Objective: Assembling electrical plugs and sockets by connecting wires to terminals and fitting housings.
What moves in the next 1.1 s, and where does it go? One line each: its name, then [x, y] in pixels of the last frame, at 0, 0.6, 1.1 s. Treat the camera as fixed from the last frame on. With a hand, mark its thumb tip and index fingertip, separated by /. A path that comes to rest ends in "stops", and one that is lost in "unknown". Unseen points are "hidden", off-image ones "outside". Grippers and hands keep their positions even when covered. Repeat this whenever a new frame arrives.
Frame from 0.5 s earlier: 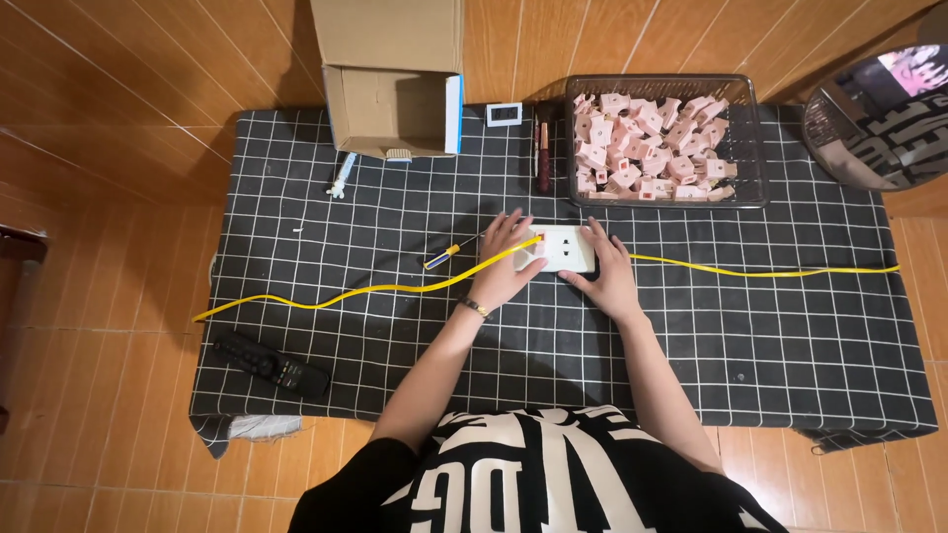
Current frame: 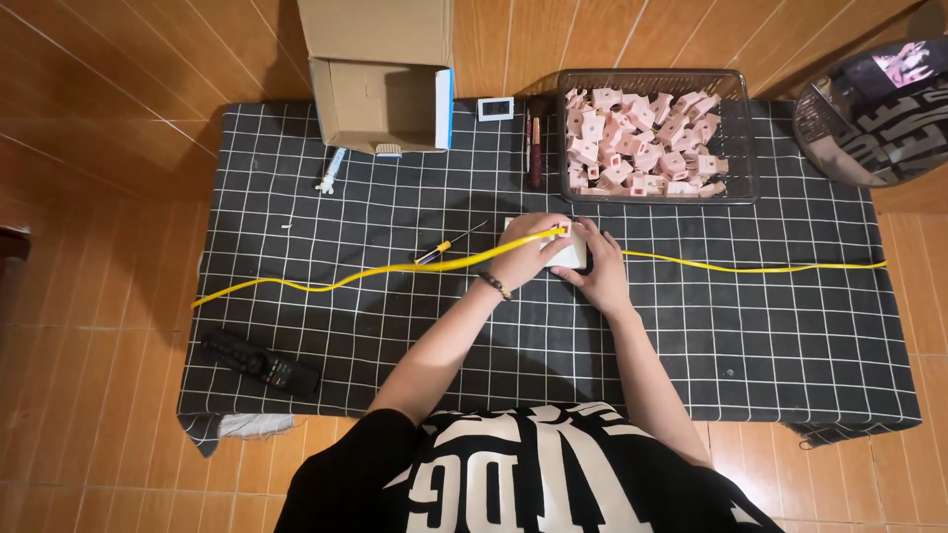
left hand: [567, 237]/[568, 222] [537, 262]/[539, 231] [519, 267]/[516, 223]

